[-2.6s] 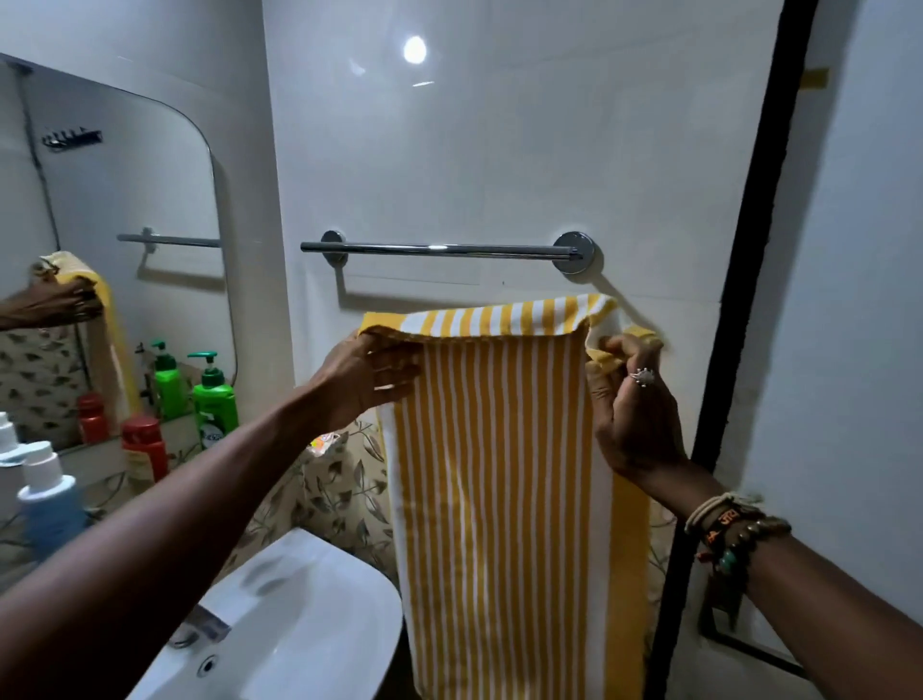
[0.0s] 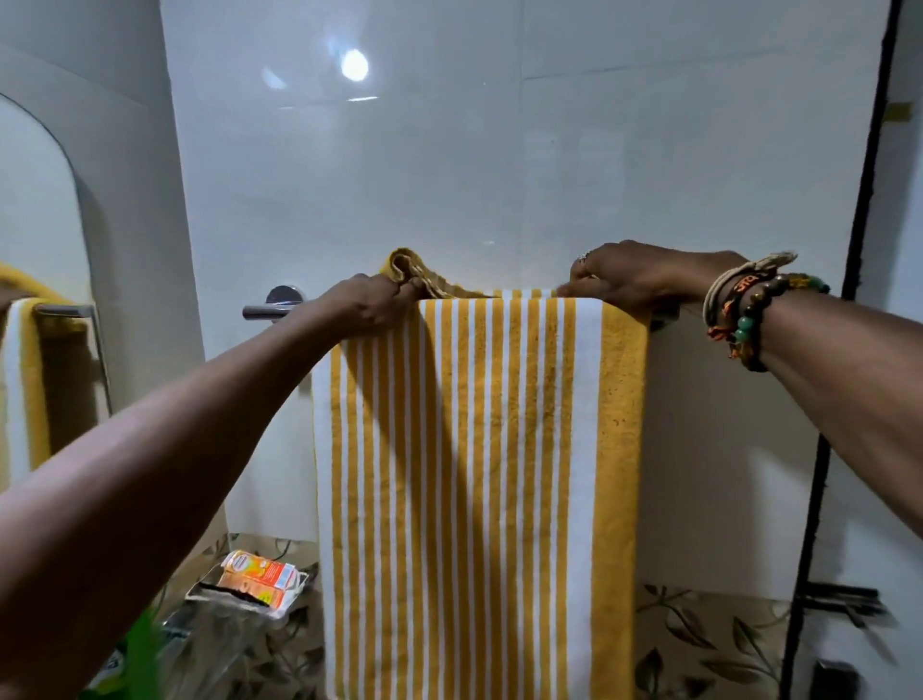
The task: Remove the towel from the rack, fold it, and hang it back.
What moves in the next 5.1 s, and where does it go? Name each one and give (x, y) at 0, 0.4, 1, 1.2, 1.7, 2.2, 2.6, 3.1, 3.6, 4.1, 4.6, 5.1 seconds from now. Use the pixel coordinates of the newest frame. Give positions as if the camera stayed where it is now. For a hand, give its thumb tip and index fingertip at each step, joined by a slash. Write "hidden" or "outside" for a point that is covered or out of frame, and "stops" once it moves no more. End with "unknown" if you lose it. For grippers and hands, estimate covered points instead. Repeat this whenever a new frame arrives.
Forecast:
yellow and white striped towel: hidden (472, 493) (472, 484) (475, 489) (474, 493) (469, 486) (468, 500) (464, 495) (466, 485) (464, 499) (468, 467) (462, 482)

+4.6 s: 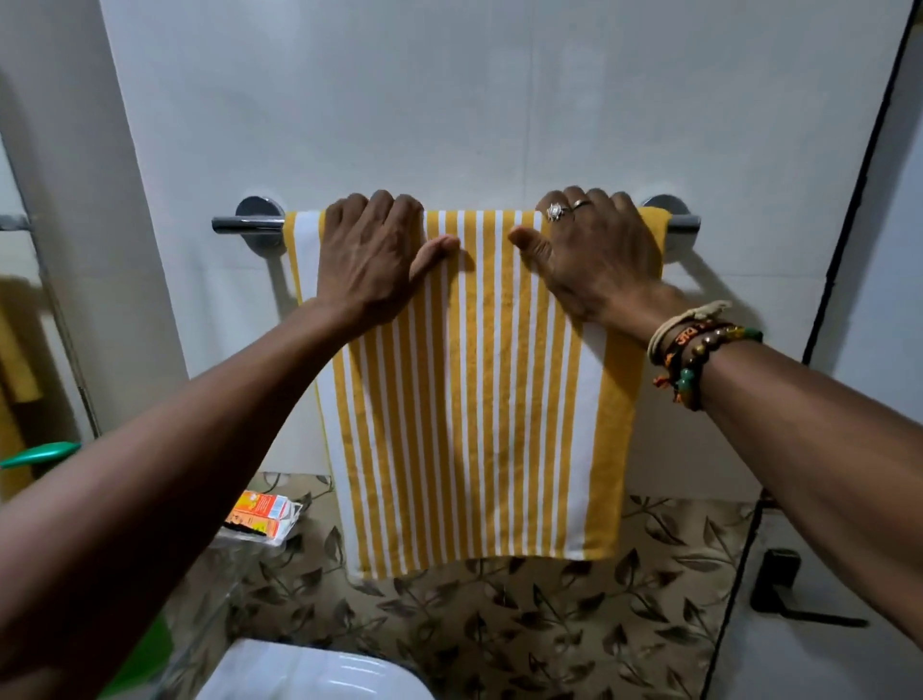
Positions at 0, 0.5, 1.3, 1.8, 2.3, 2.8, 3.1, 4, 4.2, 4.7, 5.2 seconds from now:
yellow and white striped towel: (476, 390) (471, 405) (472, 384) (475, 396) (468, 374) (463, 390) (461, 370) (465, 381) (466, 377) stops
left hand: (448, 233)/(407, 217) (464, 213)/(385, 228) (407, 285)/(355, 199) (416, 252)/(357, 221) (414, 240)/(339, 241) (404, 238)/(341, 232) (384, 234)/(314, 172) (355, 445)/(336, 436) (352, 452)/(340, 453) (334, 465)/(339, 484) (332, 470)/(338, 490)
right hand: (513, 222)/(554, 207) (520, 178)/(558, 222) (553, 356)/(565, 286) (518, 238)/(574, 214) (509, 199)/(581, 239) (511, 198)/(580, 237) (542, 239)/(598, 180) (575, 485)/(576, 476) (574, 502)/(589, 508) (583, 505)/(610, 545) (580, 507)/(629, 553)

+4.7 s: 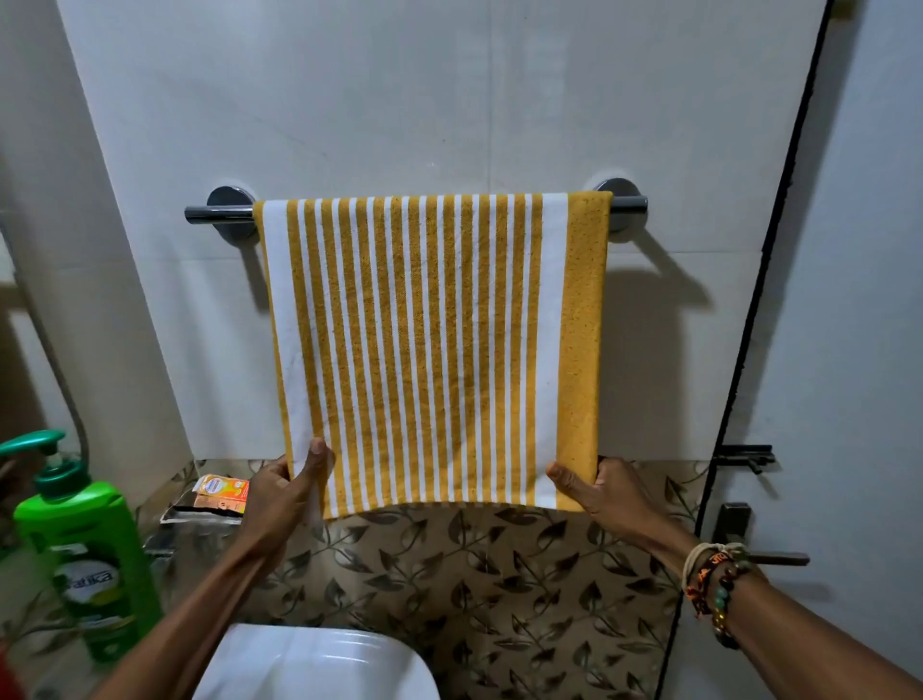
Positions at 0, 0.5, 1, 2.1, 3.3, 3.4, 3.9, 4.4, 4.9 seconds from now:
yellow and white striped towel: (438, 354) (440, 350) (440, 347) (434, 349) (440, 347) (440, 347) (499, 348) (498, 352) (505, 348)
left hand: (318, 444)/(324, 463) (317, 448)/(323, 468) (326, 445)/(323, 456) (330, 470)/(327, 502) (377, 412)/(327, 402) (410, 407)/(365, 396) (650, 343)/(584, 332) (579, 350)/(562, 339) (582, 370)/(578, 337)
right hand: (552, 466)/(579, 502) (550, 468)/(595, 507) (560, 460)/(570, 488) (565, 475)/(590, 514) (622, 357)/(593, 378) (606, 357)/(587, 376) (591, 365)/(584, 364) (589, 372)/(592, 361) (594, 380)/(590, 356)

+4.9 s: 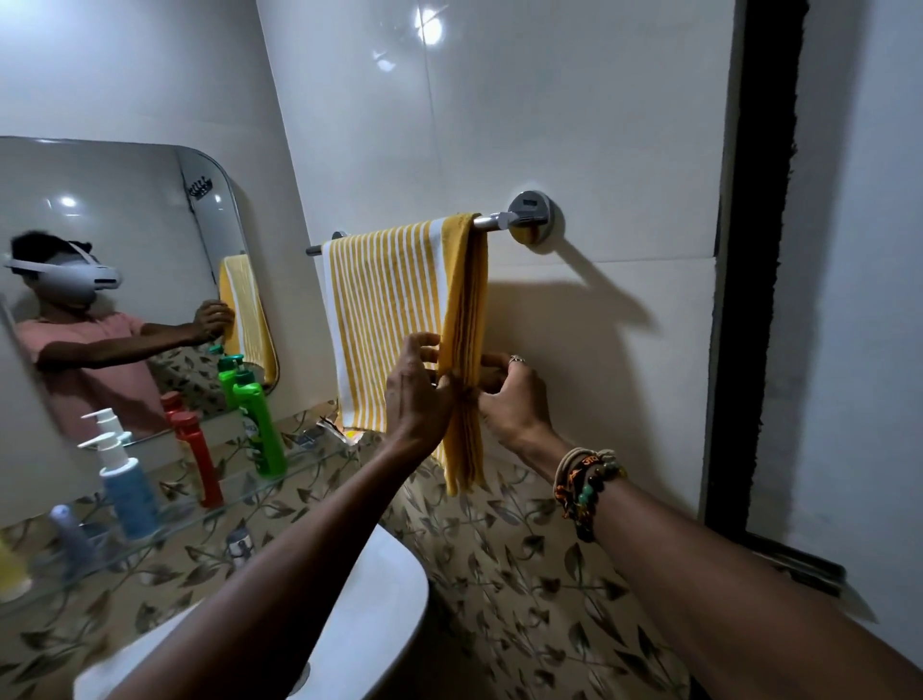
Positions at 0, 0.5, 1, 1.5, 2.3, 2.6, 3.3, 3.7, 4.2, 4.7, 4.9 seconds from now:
yellow and white striped towel: (404, 343) (406, 344) (405, 345) (405, 344) (407, 342) (405, 344) (405, 337) (406, 336) (409, 342) (412, 341) (425, 344)
left hand: (449, 371)/(437, 340) (432, 380)/(421, 339) (458, 382)/(460, 370) (432, 375)/(425, 360) (423, 388)/(425, 381) (434, 386)/(444, 374) (462, 411)/(453, 375) (479, 449)/(476, 405) (401, 406)/(392, 394) (349, 382)/(330, 386) (347, 368)/(360, 373)
right hand: (454, 381)/(471, 361) (481, 387)/(473, 379) (479, 390)/(467, 387) (481, 388)/(474, 390) (502, 383)/(488, 398) (488, 387)/(481, 403) (451, 390)/(461, 391) (465, 397)/(468, 416) (438, 427)/(471, 428) (432, 435)/(476, 437) (426, 437)/(464, 444)

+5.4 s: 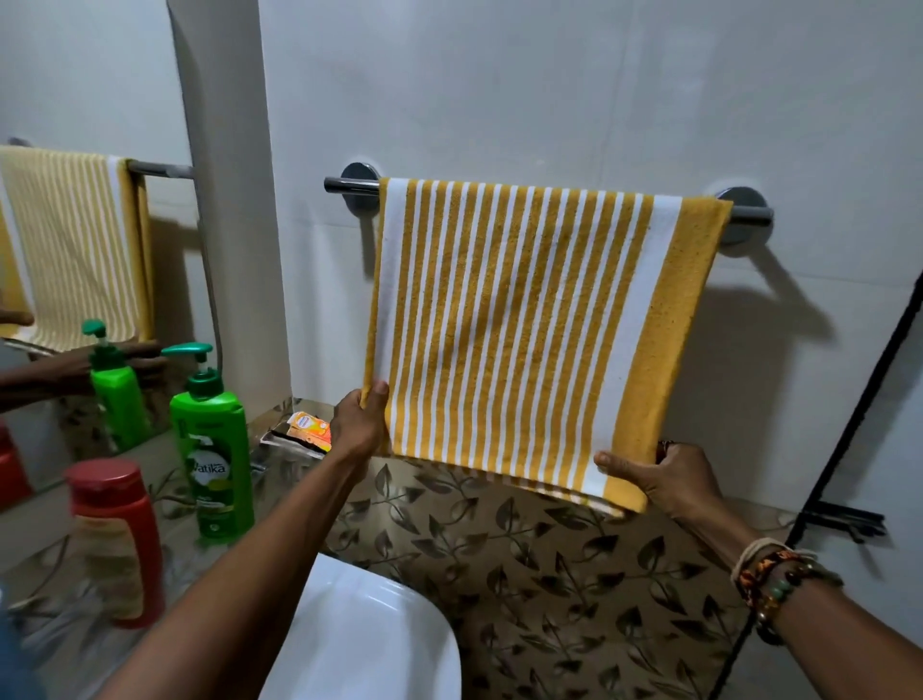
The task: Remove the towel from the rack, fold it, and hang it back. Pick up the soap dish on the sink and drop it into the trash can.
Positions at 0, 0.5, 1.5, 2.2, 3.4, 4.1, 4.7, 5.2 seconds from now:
left hand: (378, 376)/(385, 399) (479, 250)/(451, 201) (457, 196)/(426, 174) (417, 303)/(383, 341) (380, 438)/(365, 476) (360, 526)/(339, 522) (364, 528)/(334, 509) (316, 553)/(288, 507)
right hand: (597, 458)/(634, 480) (558, 267)/(578, 236) (639, 227)/(698, 179) (618, 348)/(651, 385) (606, 470)/(638, 508) (461, 551)/(504, 574) (376, 494)/(383, 481) (353, 488)/(342, 465)

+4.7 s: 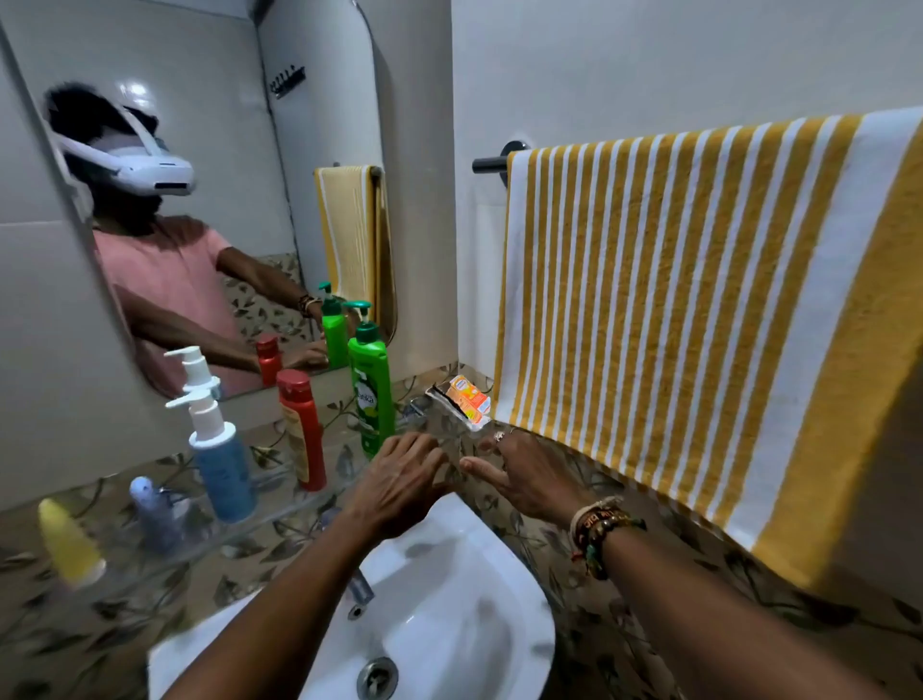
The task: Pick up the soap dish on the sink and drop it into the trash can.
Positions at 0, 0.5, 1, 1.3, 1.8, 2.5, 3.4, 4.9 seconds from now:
left hand: (453, 484)/(440, 461) (417, 491)/(406, 446) (424, 447)/(421, 414) (437, 441)/(434, 417) (453, 411)/(450, 392) (454, 389)/(456, 404) (442, 405)/(447, 412) (435, 424)/(424, 404)
right hand: (462, 457)/(485, 450) (451, 446)/(456, 426) (454, 385)/(453, 378) (477, 374)/(475, 379) (495, 371)/(499, 396) (479, 384)/(488, 395) (472, 408)/(472, 411) (466, 439)/(447, 424)

